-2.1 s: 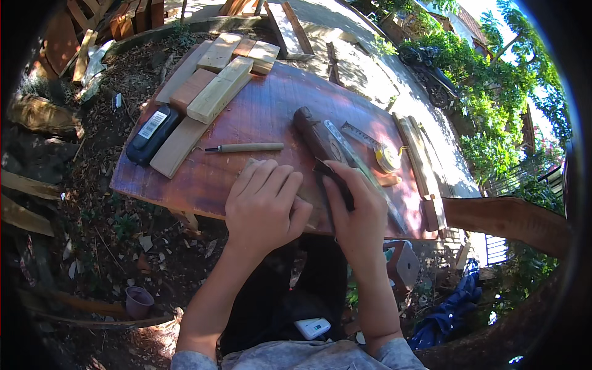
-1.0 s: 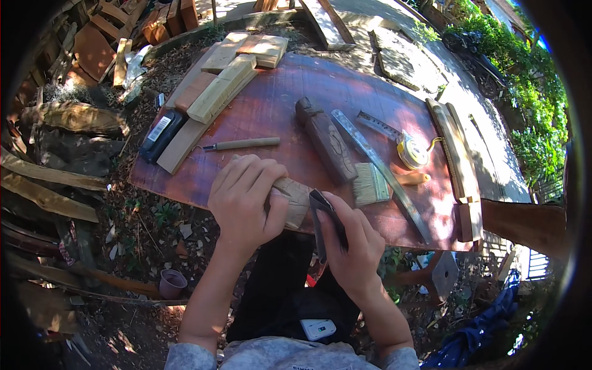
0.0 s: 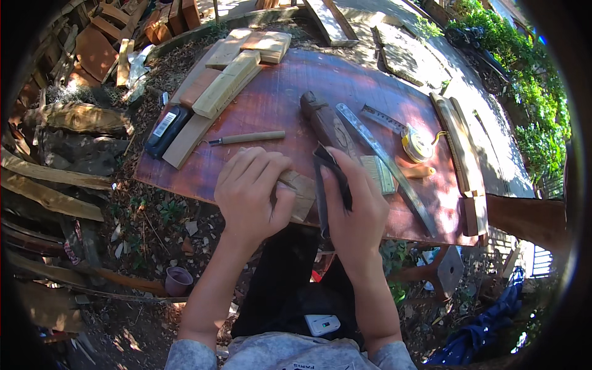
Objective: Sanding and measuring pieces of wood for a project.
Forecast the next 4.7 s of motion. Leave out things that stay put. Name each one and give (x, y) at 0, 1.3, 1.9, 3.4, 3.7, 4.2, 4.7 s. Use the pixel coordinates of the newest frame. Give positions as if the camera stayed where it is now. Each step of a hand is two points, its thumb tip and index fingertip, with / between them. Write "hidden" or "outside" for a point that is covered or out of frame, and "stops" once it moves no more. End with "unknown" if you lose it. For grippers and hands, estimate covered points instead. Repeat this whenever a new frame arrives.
folded dark sandpaper: (331, 188) (332, 213) (325, 190) (364, 218) (335, 205) (331, 199) (323, 168)
left hand: (285, 183)/(286, 166) (292, 180)/(291, 167) (292, 166)/(288, 164) (283, 170)/(285, 169) stops
right hand: (331, 171)/(336, 147) (335, 197)/(340, 177) (330, 180)/(328, 152) (362, 209)/(368, 188) (332, 193)/(337, 171) (331, 185)/(335, 166) (327, 156)/(327, 138)

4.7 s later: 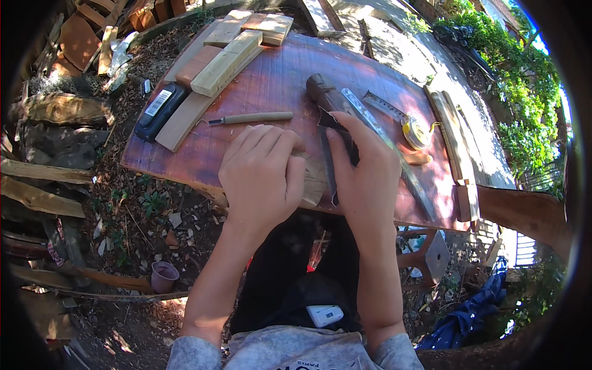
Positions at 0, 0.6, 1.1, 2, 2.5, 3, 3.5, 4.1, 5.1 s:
folded dark sandpaper: (337, 150) (347, 186) (344, 161) (337, 164) (365, 162) (347, 177) (349, 181) (353, 165) (353, 165)
left hand: (296, 154)/(295, 150) (298, 156)/(301, 150) (297, 154)/(300, 148) (296, 162)/(300, 155) (303, 163)/(304, 156) (304, 165)/(301, 157) (298, 164)/(300, 156) (303, 162)/(304, 152) (304, 158)/(302, 151)
right hand: (342, 138)/(342, 120) (346, 158)/(349, 141) (344, 145)/(345, 127) (342, 148)/(349, 134) (360, 139)/(373, 117) (346, 162)/(356, 139) (344, 166)/(353, 146) (371, 213)/(381, 199) (341, 236)/(347, 235)

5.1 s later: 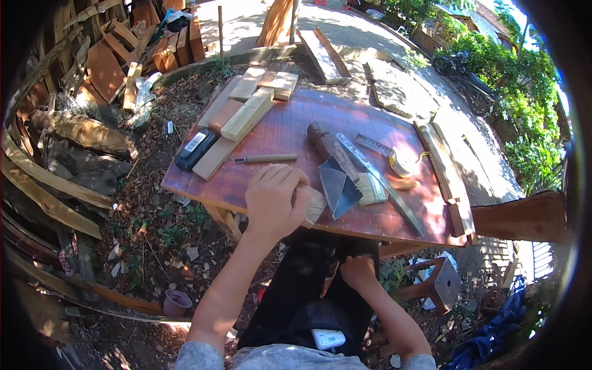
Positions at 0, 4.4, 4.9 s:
carved light wooden block: (292, 198) (332, 231) (332, 231)
left hand: (308, 188)/(307, 183) (305, 367)/outside (203, 362)/outside

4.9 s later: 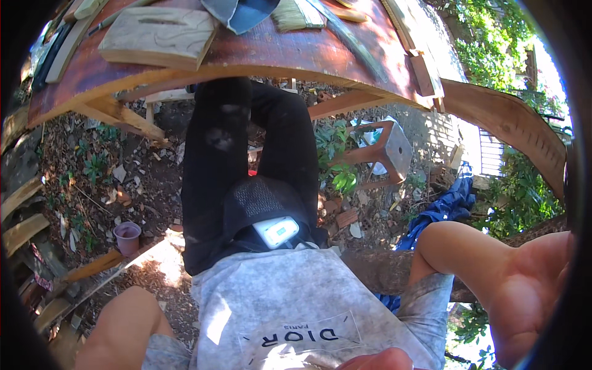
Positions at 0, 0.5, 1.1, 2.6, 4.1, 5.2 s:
carved light wooden block: (159, 37) (159, 37) (159, 37) (159, 37) (157, 45) (155, 53)
folded dark sandpaper: (240, 11) (240, 11) (240, 11) (240, 11) (240, 11) outside

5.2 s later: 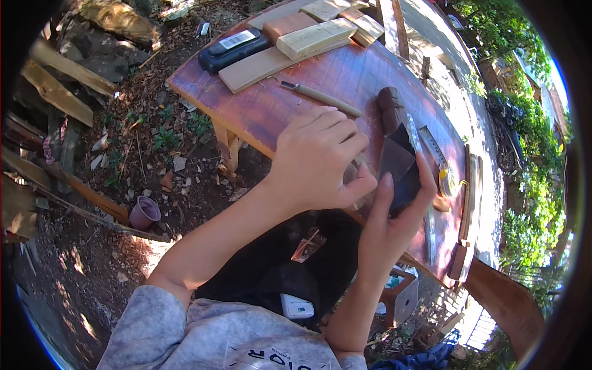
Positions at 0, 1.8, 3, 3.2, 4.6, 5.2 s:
folded dark sandpaper: (399, 172) (396, 185) (394, 171) hidden (399, 169) (400, 175)
right hand: (392, 182)/(420, 159) (382, 193)/(420, 173) (384, 178)/(413, 152) unknown

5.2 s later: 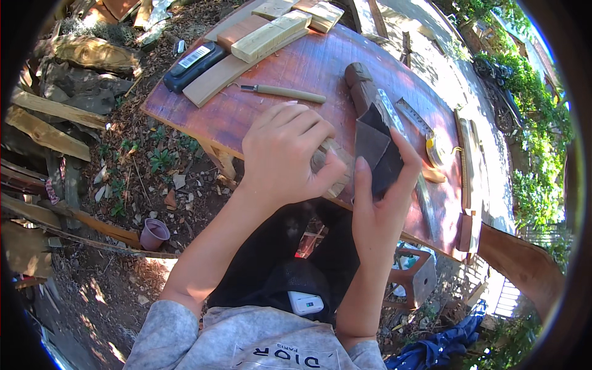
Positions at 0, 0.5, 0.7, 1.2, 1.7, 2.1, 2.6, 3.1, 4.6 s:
carved light wooden block: (316, 162) (319, 160) (318, 159) (314, 157) (314, 161) (303, 135) (312, 136) (327, 147) (331, 154)
folded dark sandpaper: (376, 153) (376, 168) (379, 151) (375, 144) (375, 136) (384, 139) (371, 142) (362, 157) (354, 155)
left hand: (331, 152)/(325, 134) (334, 153)/(326, 134) (333, 153)/(326, 135) (330, 153)/(325, 133) (330, 152)/(327, 134) (287, 116)/(288, 89) (308, 128)/(299, 92) (331, 119)/(328, 95) (334, 121)/(334, 100)
right hand: (364, 163)/(393, 133) (363, 180)/(396, 152) (367, 169)/(399, 140) (365, 158)/(400, 130) (368, 141)/(400, 116) (376, 146)/(413, 125) (367, 149)/(392, 123) (360, 158)/(382, 134) (360, 167)/(369, 138)

